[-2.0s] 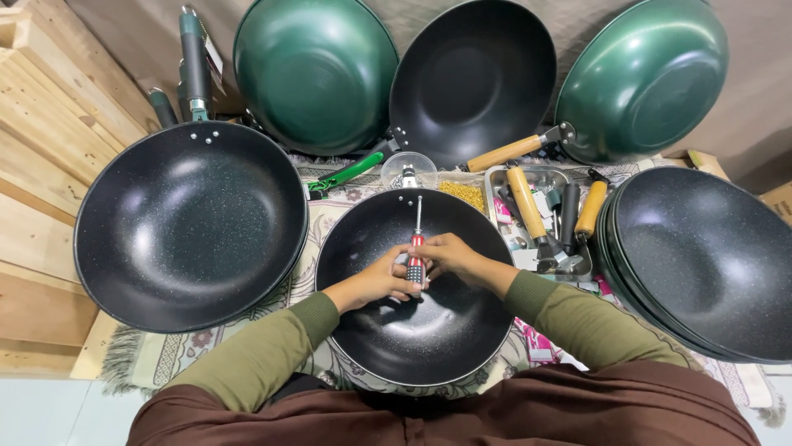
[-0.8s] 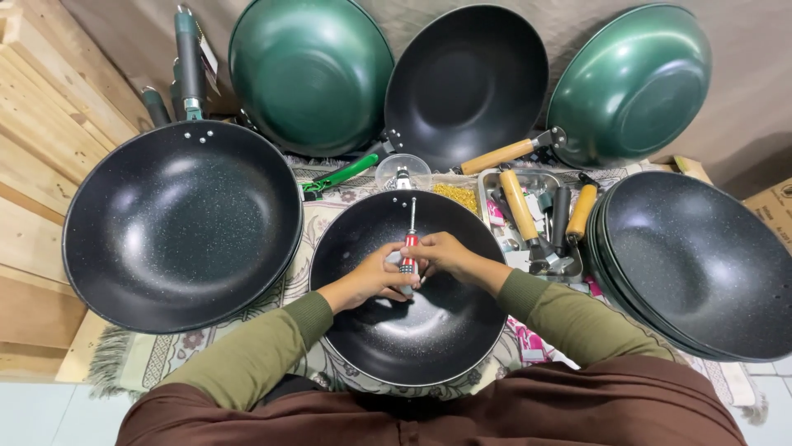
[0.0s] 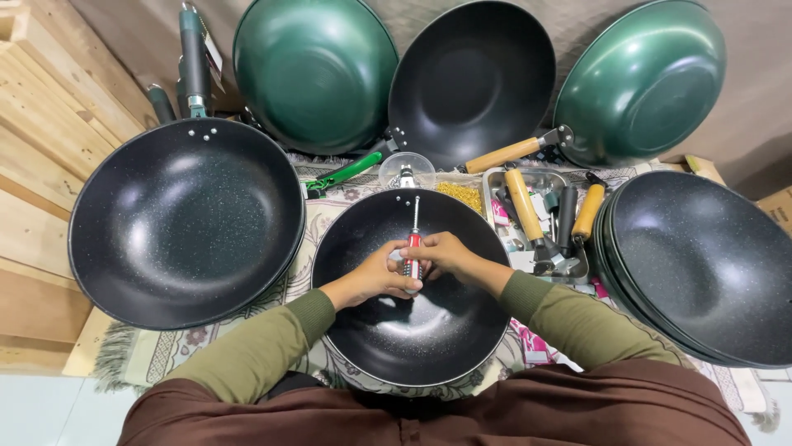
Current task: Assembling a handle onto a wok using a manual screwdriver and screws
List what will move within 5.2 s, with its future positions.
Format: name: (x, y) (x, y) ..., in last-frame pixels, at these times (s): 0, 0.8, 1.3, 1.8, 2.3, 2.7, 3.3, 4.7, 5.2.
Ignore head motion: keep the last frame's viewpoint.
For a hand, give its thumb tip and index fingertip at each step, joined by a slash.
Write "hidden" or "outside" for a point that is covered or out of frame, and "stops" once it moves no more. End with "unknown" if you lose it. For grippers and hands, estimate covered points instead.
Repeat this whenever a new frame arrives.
red patterned screwdriver: (413, 245) (412, 245) (415, 244) (415, 243) (415, 242) (416, 243) (425, 243) hidden (506, 234)
left hand: (420, 285)/(412, 243) (416, 281)/(413, 247) (423, 283)/(415, 242) (420, 282)/(411, 240) (422, 282)/(414, 242) (425, 279)/(416, 241) (424, 290)/(418, 239) (490, 300)/(504, 260) (477, 245)/(495, 226)
right hand: (402, 252)/(416, 262) (407, 246)/(416, 260) (406, 247)/(415, 259) (410, 244)/(424, 256) (408, 244)/(420, 259) (405, 248)/(421, 262) (410, 247)/(418, 261) (493, 207)/(503, 221) (498, 189)/(504, 204)

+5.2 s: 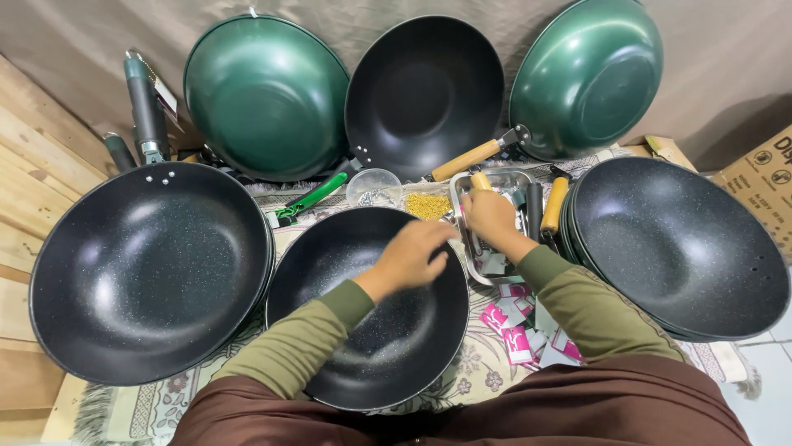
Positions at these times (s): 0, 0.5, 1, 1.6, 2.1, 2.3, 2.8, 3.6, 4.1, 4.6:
dark grey handle grip: (535, 211) (535, 211) (535, 211) hidden hidden hidden (500, 165) (429, 231) (419, 220) (418, 212)
wooden pan handle: (483, 185) (483, 185) (483, 185) (489, 200) (492, 207) (493, 208) (474, 197) stops
left hand: (446, 255)/(460, 235) (433, 249)/(429, 221) (425, 255)/(429, 228) (505, 207)/(481, 186) (498, 187)/(473, 176) (506, 191)/(480, 179) (462, 203)/(459, 185) (420, 229)/(417, 217) (436, 264)/(424, 242) (424, 245)/(410, 222)
right hand: (463, 195)/(472, 209) (439, 209)/(451, 223) (447, 204)/(461, 220) (496, 212)/(494, 205) (505, 186)/(507, 172) (509, 193)/(514, 185) (493, 173)/(489, 148) (426, 206)/(425, 202) (415, 211)/(408, 187) (414, 221)/(411, 196)

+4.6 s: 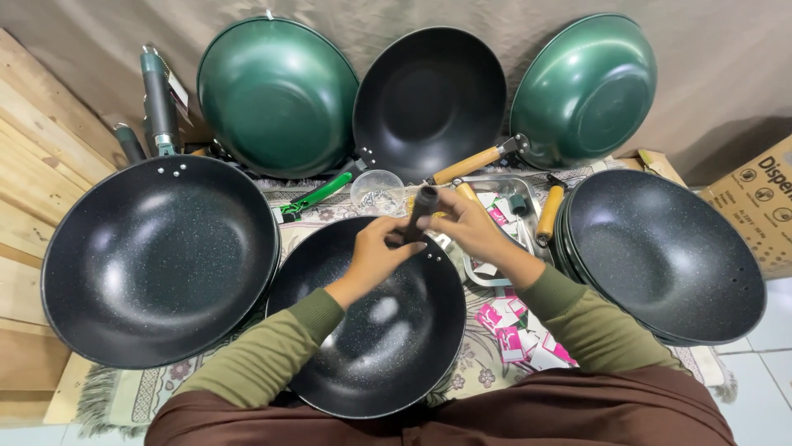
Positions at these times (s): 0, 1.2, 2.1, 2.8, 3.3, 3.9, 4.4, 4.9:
dark grey handle grip: (421, 214) (470, 189) (461, 195) (460, 190) (456, 192) (457, 196) (464, 192) (464, 192)
wooden pan handle: (470, 197) (470, 197) (470, 197) (470, 197) (470, 197) (470, 197) (505, 227) (508, 217)
left hand: (425, 246)/(412, 224) (444, 227)/(429, 222) (438, 231)/(429, 223) (438, 232)/(430, 223) (438, 232)/(427, 215) (439, 233)/(448, 215) (495, 209)/(497, 187) (508, 213)/(495, 190)
right hand: (417, 223)/(415, 200) (461, 181)/(497, 159) (454, 185)/(487, 166) (452, 193)/(484, 157) (446, 198)/(476, 159) (464, 206)/(475, 174) (508, 200)/(513, 190) (500, 204)/(511, 195)

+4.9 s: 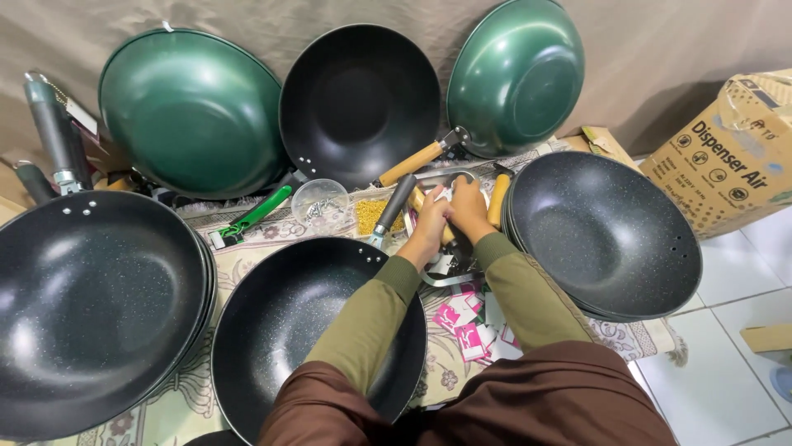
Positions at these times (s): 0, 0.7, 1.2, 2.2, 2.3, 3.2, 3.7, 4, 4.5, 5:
black speckled wok: (318, 342) (318, 342) (318, 342) (318, 342) (318, 342) (318, 342) (318, 348) (321, 373) (332, 402) (331, 400)
dark grey handle grip: (396, 202) (396, 202) (396, 202) (396, 202) (396, 202) (396, 202) (387, 203) (372, 216) (373, 240) (371, 239)
green end cap with eye bolt: hidden (388, 185) (351, 221) (353, 238) (355, 238) (374, 160) (459, 123) (467, 135) (443, 147) (425, 154)
wooden pan handle: (439, 223) (418, 238) (374, 271) stops
left hand: (453, 211)/(440, 187) (393, 236)/(384, 207) (346, 242)/(352, 236) (351, 255)/(350, 236) (351, 252)/(354, 238) (355, 190)/(354, 199) (398, 233)/(373, 210) (392, 249)/(358, 224) (385, 257)/(365, 269) (382, 259)/(364, 270)
right hand: (448, 201)/(457, 190) (380, 190)/(392, 167) (344, 222)/(358, 189) (359, 207)/(355, 210) (361, 207)/(356, 211) (376, 154)/(385, 125) (463, 110)/(486, 102) (471, 124)/(494, 115) (443, 135)/(462, 123) (426, 142)/(440, 131)

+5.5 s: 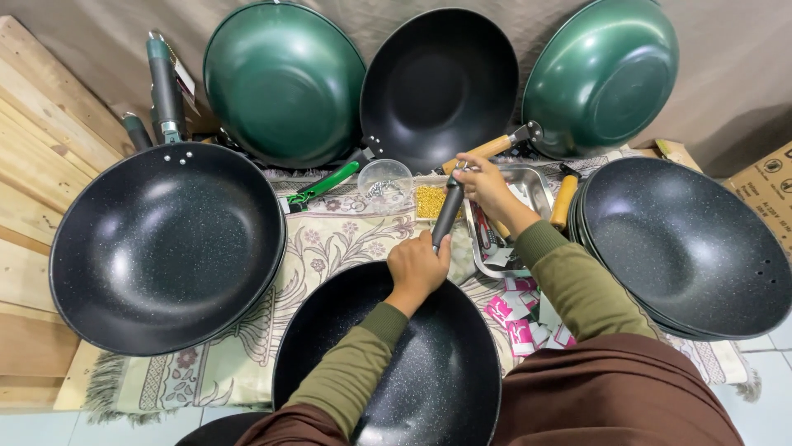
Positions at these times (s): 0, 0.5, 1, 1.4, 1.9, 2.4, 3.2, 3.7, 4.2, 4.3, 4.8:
left hand: (448, 239)/(428, 250) (449, 240)/(429, 250) (448, 238)/(428, 249) (448, 239)/(429, 250) (447, 238)/(430, 249) (445, 238)/(430, 247) (445, 236)/(429, 246) (445, 237)/(428, 245) (445, 237)/(431, 234) stops
right hand: (449, 170)/(457, 153) (453, 176)/(460, 154) (444, 171)/(454, 169) (448, 172)/(457, 154) (469, 158)/(467, 157) (461, 160)/(465, 156) (468, 154)/(455, 151) (456, 162)/(459, 152) (468, 152)/(456, 153) (465, 148)/(453, 150) (457, 150)/(458, 155)

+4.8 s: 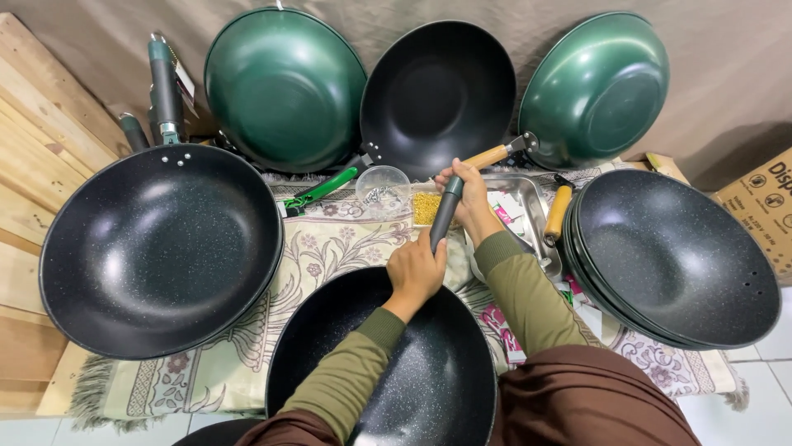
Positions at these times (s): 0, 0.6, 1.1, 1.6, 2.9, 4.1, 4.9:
right hand: (455, 158)/(456, 164) (465, 163)/(449, 158) (463, 159)/(447, 160) (454, 161)/(449, 168) (447, 170)/(440, 168) (451, 164)/(438, 166) (449, 173)/(451, 168)

